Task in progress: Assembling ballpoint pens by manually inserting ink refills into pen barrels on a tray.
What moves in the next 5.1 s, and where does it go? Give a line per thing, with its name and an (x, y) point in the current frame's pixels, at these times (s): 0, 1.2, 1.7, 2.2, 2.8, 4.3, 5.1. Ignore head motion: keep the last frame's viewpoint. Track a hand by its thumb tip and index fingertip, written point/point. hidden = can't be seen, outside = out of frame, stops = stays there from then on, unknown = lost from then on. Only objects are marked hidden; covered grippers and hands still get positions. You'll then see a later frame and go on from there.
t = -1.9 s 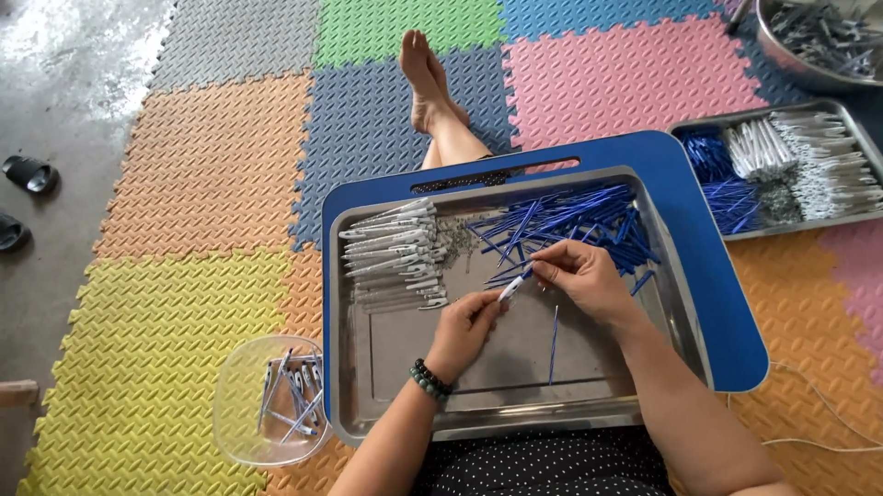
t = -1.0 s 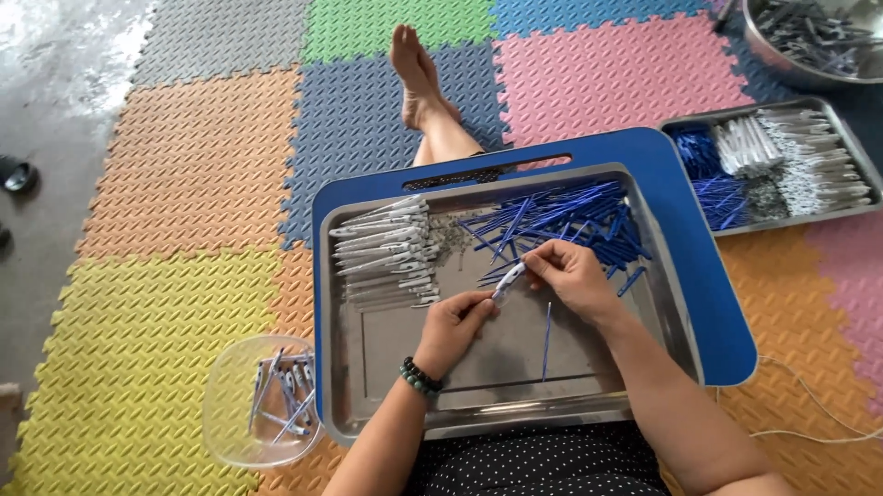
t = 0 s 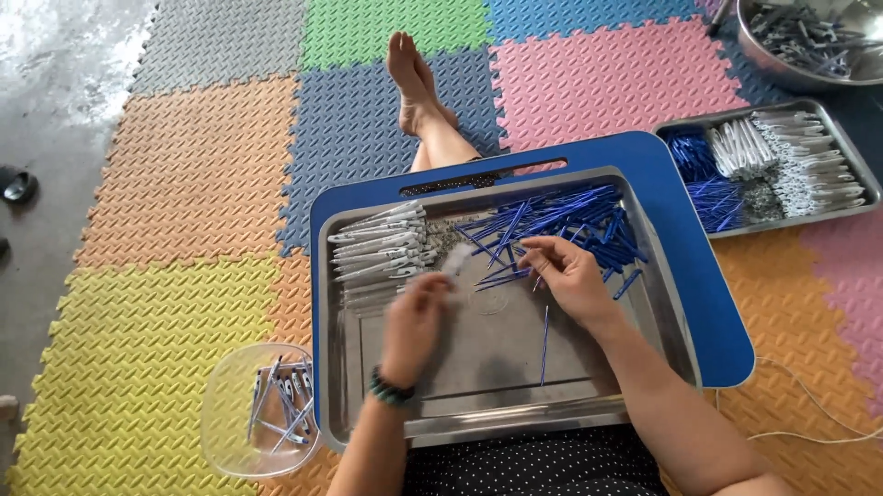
white pen barrel: hidden (409, 308) (493, 289) (490, 289) (474, 288) (483, 297) (462, 284)
thin blue ink refill: (544, 344) (544, 344) (544, 344) (544, 344) (535, 317) hidden hidden
pile of blue pen parts: (557, 225) (557, 225) (557, 225) (557, 225) (557, 225) (551, 227) (529, 219)
left hand: (435, 290)/(449, 277) (403, 313)/(401, 304) (482, 315)/(488, 294) (479, 315)/(484, 296) (472, 310)/(473, 292) (478, 317)/(482, 300) (467, 309)/(466, 285)
right hand: (530, 254)/(520, 247) (508, 271)/(501, 257) (515, 255)/(516, 244) (504, 273)/(502, 266) (536, 318)/(541, 319) (595, 291)/(599, 233) (560, 272)/(560, 260)

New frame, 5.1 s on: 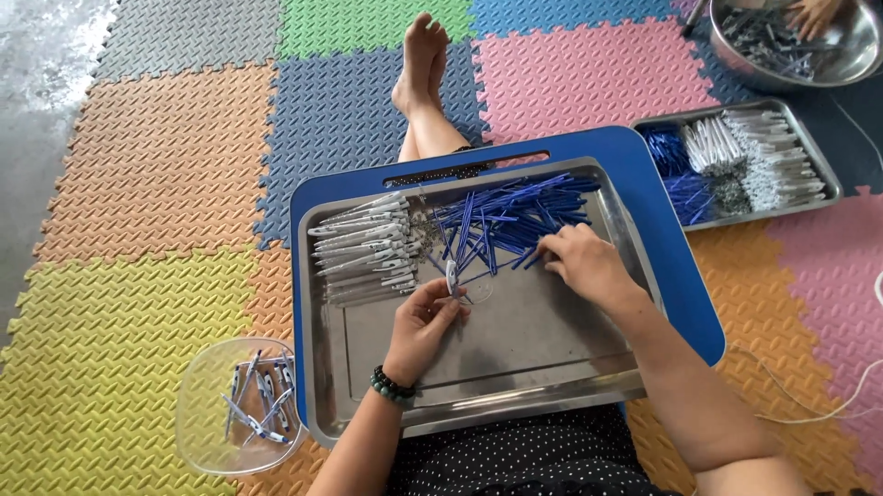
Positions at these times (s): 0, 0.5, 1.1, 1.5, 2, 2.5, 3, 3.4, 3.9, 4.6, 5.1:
white pen barrel: (451, 278) (468, 283) (477, 284) (480, 288) (483, 292) (480, 292) (479, 295) (478, 296) hidden hidden hidden
short blue pen tube: hidden (522, 240) (496, 263) (494, 258) (492, 270) (489, 269) hidden hidden hidden hidden hidden
left hand: (456, 303)/(455, 280) (467, 310)/(465, 283) (469, 311)/(471, 284) (473, 316)/(477, 289) (475, 318)/(478, 295) (469, 322)/(478, 302) (468, 322)/(477, 303) (470, 320)/(472, 304) (327, 305)/(321, 277) (325, 286)/(330, 270) (375, 277)/(376, 260)
right hand: (546, 266)/(546, 255) (519, 244)/(517, 239) (504, 256)/(501, 256) (495, 255)/(497, 234) (492, 253)/(496, 242) (497, 261)/(489, 258) (491, 270)/(489, 274) (487, 270)/(488, 274) (478, 283)/(473, 277) (457, 265)/(457, 269) (489, 294)/(477, 285)

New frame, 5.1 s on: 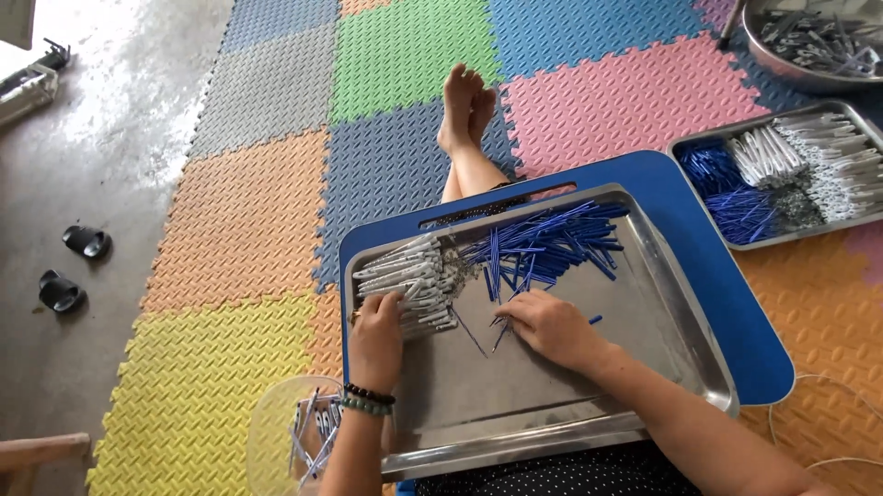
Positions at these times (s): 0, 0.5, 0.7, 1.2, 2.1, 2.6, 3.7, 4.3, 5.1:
white pen barrel: (411, 293) (483, 315) (482, 314) (473, 319) (478, 314) (484, 320) (487, 315) (500, 319) (500, 317)
left hand: (402, 309)/(403, 293) (489, 339)/(481, 305) (487, 341)/(480, 307) (477, 335)/(469, 305) (484, 339)/(474, 306) (489, 344)/(483, 310) (485, 337)/(489, 314) (490, 339)/(497, 321) (487, 336)/(496, 326)
right hand: (510, 321)/(497, 313) (489, 298)/(488, 285) (486, 296)/(484, 286) (471, 294)/(468, 297) (503, 272)/(503, 245) (496, 275)/(496, 252) (518, 285)/(518, 280) (523, 286)/(521, 278) (512, 295)/(510, 302)

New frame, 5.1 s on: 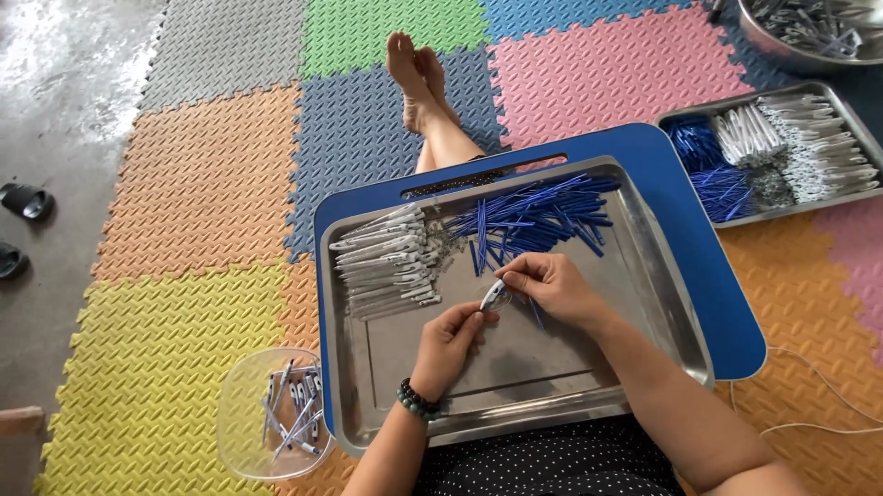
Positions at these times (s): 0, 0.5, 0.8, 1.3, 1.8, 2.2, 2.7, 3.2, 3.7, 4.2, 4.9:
white pen barrel: hidden hidden hidden hidden (412, 306) (444, 277) (478, 289) (470, 289) (476, 300) stops
thin blue ink refill: hidden hidden hidden hidden hidden hidden hidden hidden (522, 239) (511, 250) (490, 278)
left hand: (478, 316)/(487, 305) (478, 316)/(487, 306) (402, 315)/(403, 295) (260, 380)/(248, 365) (413, 318)/(410, 309) (435, 300)/(439, 287) (470, 311)/(473, 295) (467, 309)/(467, 289) (478, 314)/(478, 295) (482, 319)/(483, 299) (483, 319)/(485, 298)
right hand: (503, 274)/(502, 281) (502, 277)/(498, 282) (497, 273)/(489, 274) (446, 285)/(442, 275) (452, 283)/(459, 279) (499, 269)/(488, 261) (494, 268)/(485, 269) (501, 269)/(495, 257) (519, 247)/(511, 238) (515, 250)/(511, 242) (501, 261)/(489, 243)

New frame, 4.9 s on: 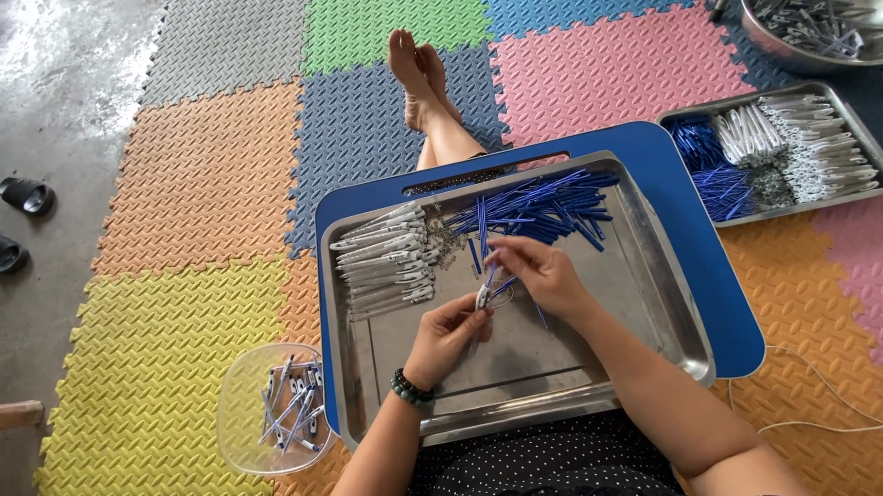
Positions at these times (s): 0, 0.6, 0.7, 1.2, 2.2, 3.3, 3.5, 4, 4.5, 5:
white pen barrel: (481, 299) (445, 278) (443, 279) (465, 293) (479, 283) (482, 285) (483, 287) (485, 288) (488, 289) (427, 272)
short blue pen tube: hidden hidden (496, 239) (501, 249) (496, 265) hidden hidden hidden hidden hidden
left hand: (484, 315)/(486, 294) (453, 292)/(426, 253) (451, 292)/(422, 251) (471, 307)/(447, 262) (470, 303)/(475, 288) (468, 306)/(472, 296) (468, 306)/(470, 296) (472, 307)/(474, 297) (475, 308)/(477, 298) (422, 292)/(428, 282)
right hand: (502, 257)/(490, 239) (504, 259)/(492, 235) (504, 255)/(491, 231) (503, 249)/(498, 226) (505, 253)/(502, 247) (499, 264)/(494, 275) (500, 265)/(499, 280) (499, 260)/(509, 283) (503, 256)/(514, 286) (494, 262)/(484, 261)

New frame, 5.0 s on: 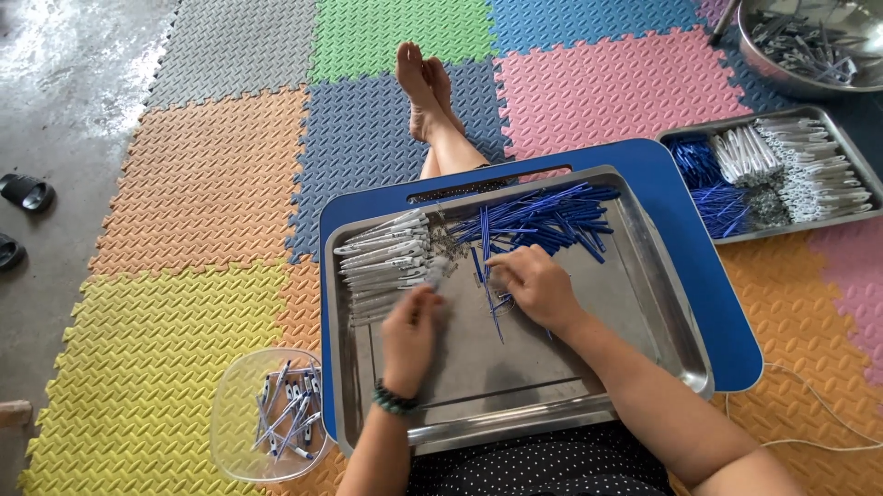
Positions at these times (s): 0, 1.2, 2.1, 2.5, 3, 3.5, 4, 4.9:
white pen barrel: hidden (408, 300) (479, 284) (444, 272) (478, 285) (475, 292) (470, 289) (482, 296)
left hand: (428, 298)/(434, 287) (410, 316)/(409, 303) (474, 306)/(473, 286) (445, 293)/(444, 278) (477, 309)/(475, 289) (475, 312)/(474, 289) (471, 308)/(471, 291) (482, 315)/(483, 297)
right hand: (500, 270)/(490, 269) (502, 279)/(499, 271) (501, 249)/(505, 242) (442, 216)/(450, 214) (489, 260)/(494, 255) (496, 269)/(492, 271) (504, 280)/(508, 280) (521, 250)/(516, 251)

